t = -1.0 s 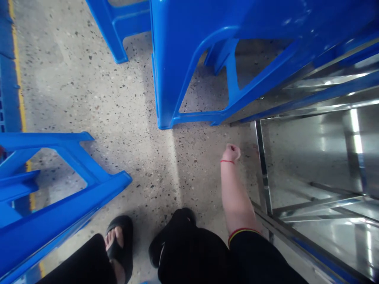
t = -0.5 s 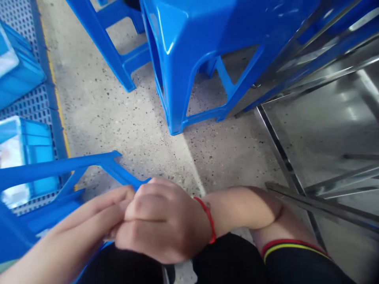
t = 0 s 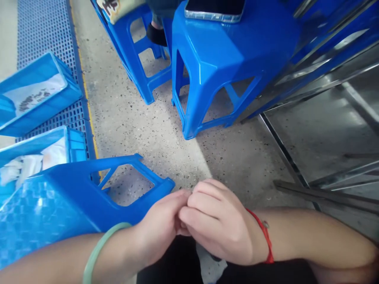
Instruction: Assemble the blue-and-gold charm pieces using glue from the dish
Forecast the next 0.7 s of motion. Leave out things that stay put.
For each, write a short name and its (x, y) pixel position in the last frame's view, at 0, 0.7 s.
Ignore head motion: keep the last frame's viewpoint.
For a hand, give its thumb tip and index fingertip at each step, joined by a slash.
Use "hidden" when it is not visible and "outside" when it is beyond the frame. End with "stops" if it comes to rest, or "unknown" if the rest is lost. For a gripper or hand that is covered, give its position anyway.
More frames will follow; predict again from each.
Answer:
left hand: (197, 199)/(189, 208) (213, 200)/(213, 202)
right hand: (185, 212)/(187, 224) (219, 222)/(201, 224)

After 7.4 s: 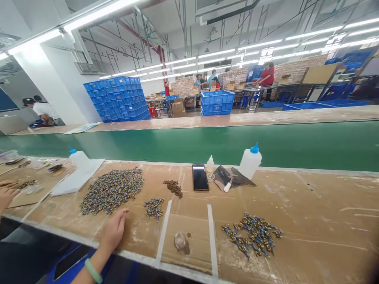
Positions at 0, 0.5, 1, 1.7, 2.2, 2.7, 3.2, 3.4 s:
left hand: (124, 213)/(129, 211) (124, 208)/(128, 204) (130, 199)/(133, 194) (134, 195)/(140, 193) (142, 200)/(146, 202) (131, 202)/(144, 200) (145, 224)/(147, 226) (144, 220)/(146, 222)

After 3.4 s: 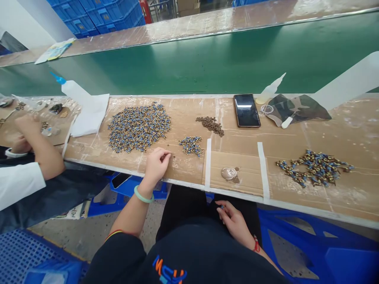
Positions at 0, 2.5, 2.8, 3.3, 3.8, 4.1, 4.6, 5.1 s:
blue-and-gold charm piece: (222, 207) hidden (280, 189) (285, 192) (290, 196) (303, 195) (295, 198) (305, 176)
left hand: (170, 154)/(172, 156) (246, 218)/(237, 201) (250, 220)/(234, 202) (241, 213)/(241, 207) (245, 216)/(238, 212) (244, 213)/(249, 212) (245, 220)/(240, 216) (217, 167)/(218, 168)
right hand: (217, 206)/(214, 205) (256, 171)/(256, 169) (264, 179)/(268, 176) (283, 191)/(283, 187) (284, 189)/(279, 183) (293, 186)/(289, 181) (286, 188)/(285, 182) (300, 176)/(311, 160)

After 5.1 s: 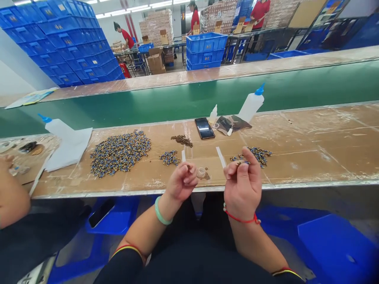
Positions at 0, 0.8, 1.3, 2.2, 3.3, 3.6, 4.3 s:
blue-and-gold charm piece: (245, 163) (224, 164) (226, 172) (216, 185) (217, 185) (217, 186) (221, 183)
left hand: (190, 168)/(193, 172) (178, 171)/(181, 171) (174, 172)/(178, 173) (185, 193)/(190, 191) (186, 195)/(190, 191) (187, 194)/(191, 190) (189, 189)/(192, 186)
right hand: (242, 163)/(244, 152) (221, 165)/(220, 160) (227, 171)/(227, 171) (221, 183)/(215, 186) (223, 184)/(218, 186) (224, 184)/(219, 186) (229, 181)/(224, 184)

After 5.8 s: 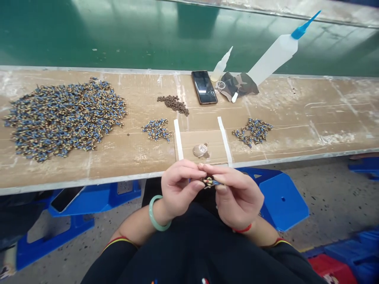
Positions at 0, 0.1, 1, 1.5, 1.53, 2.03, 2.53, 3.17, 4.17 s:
blue-and-gold charm piece: (211, 182) (212, 183) (216, 182) (218, 185) (218, 185) (228, 160) (222, 156) (231, 143) hidden
small brown disc: (203, 181) (205, 183) (210, 183) (212, 185) (212, 185) (221, 158) (216, 154) (226, 142) hidden
left hand: (202, 186)/(206, 179) (204, 188)/(208, 180) (202, 187)/(222, 176) (209, 191)/(224, 178) (210, 192)/(224, 178) (218, 185)/(220, 150) (219, 186)/(217, 150) (183, 162)/(186, 139) (148, 139)/(147, 137)

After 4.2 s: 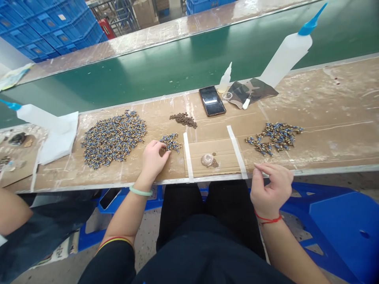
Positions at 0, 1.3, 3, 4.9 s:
blue-and-gold charm piece: (164, 148) (209, 176) (232, 172) (230, 152)
left hand: (167, 150)/(167, 149) (208, 169)/(204, 179) unknown
right hand: (256, 169)/(253, 168) (209, 176)/(208, 174) (236, 167)/(229, 170) (238, 149)/(225, 149)

